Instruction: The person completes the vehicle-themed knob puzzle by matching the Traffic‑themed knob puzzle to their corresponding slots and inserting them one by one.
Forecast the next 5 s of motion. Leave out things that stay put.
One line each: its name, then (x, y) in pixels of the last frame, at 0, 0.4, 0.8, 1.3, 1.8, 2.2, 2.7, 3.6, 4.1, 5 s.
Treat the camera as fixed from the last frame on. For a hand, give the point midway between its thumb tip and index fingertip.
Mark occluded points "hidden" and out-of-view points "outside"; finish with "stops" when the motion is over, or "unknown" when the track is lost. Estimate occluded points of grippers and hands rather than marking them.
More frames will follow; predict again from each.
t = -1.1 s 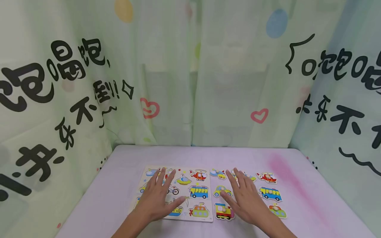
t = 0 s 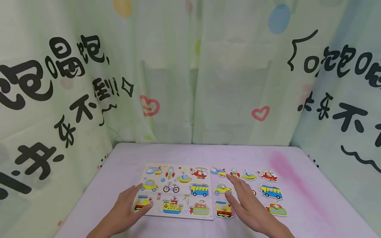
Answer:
blue and yellow airplane puzzle piece: (218, 172) (218, 172) (218, 172) (218, 172) (218, 172) (218, 172) (217, 171) (215, 166) (198, 165) (171, 169)
left hand: (154, 193) (144, 200) (145, 203) stops
right hand: (228, 182) (227, 185) (228, 188) (225, 183) (224, 173) (223, 170) (222, 169) (221, 164) (204, 164) (177, 167)

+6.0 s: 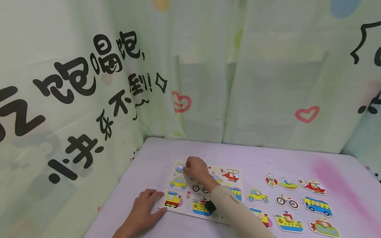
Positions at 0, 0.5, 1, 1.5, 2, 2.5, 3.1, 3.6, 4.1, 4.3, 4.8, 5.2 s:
right hand: (190, 167) (188, 165) (188, 164) (188, 163) (195, 167) (199, 171) (221, 174) (243, 173) (260, 175) (263, 174) (273, 176) (273, 178)

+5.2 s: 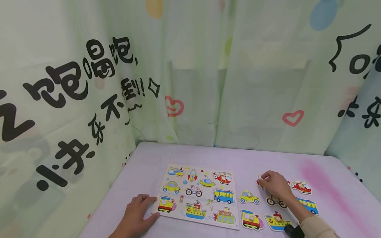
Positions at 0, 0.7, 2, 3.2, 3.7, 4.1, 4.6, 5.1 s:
red-finned rocket puzzle piece: (261, 182) (261, 182) (241, 185) (216, 183) (207, 183) (202, 182) (196, 180) (193, 178)
right hand: (264, 179) (265, 179) (243, 182) (218, 180) (210, 179) (206, 178) (200, 176) (198, 175)

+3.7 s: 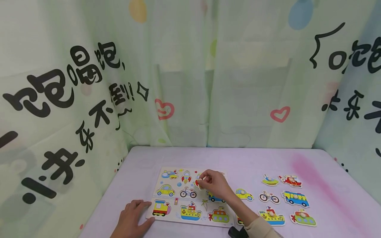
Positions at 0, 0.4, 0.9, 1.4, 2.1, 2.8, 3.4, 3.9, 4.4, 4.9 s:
red-finned rocket puzzle piece: (201, 183) (196, 183) (190, 182) (187, 180) stops
right hand: (204, 179) (200, 179) (194, 177) (192, 176) (193, 175) (191, 174) (190, 175) (190, 173) (191, 175) (197, 179)

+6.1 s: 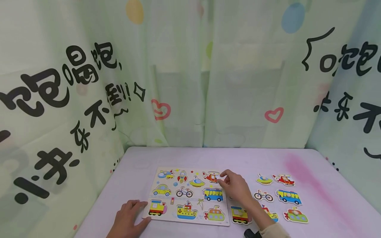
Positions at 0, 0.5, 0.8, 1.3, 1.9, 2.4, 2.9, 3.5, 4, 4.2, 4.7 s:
yellow and blue UFO puzzle piece: (264, 180) (264, 180) (264, 180) (264, 180) (264, 180) (264, 180) (264, 180) (263, 181) (251, 182) (248, 182) (239, 183)
right hand: (223, 177) (236, 177) (244, 177) (257, 176) (265, 175) (268, 177) (268, 177) (266, 178) (254, 179) (251, 179) (243, 181)

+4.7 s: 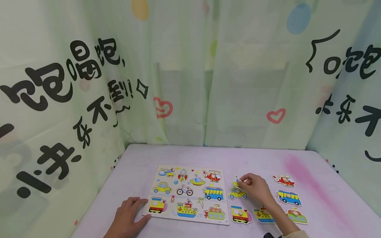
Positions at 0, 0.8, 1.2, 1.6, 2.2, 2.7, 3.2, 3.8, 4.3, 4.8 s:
yellow and blue UFO puzzle piece: (239, 183) (221, 185) (217, 185) (213, 184) (205, 183) (200, 182) (198, 182) stops
right hand: (243, 181) (225, 183) (220, 183) (216, 182) (210, 180) (206, 179) (203, 178) (202, 179) (202, 178) (208, 178)

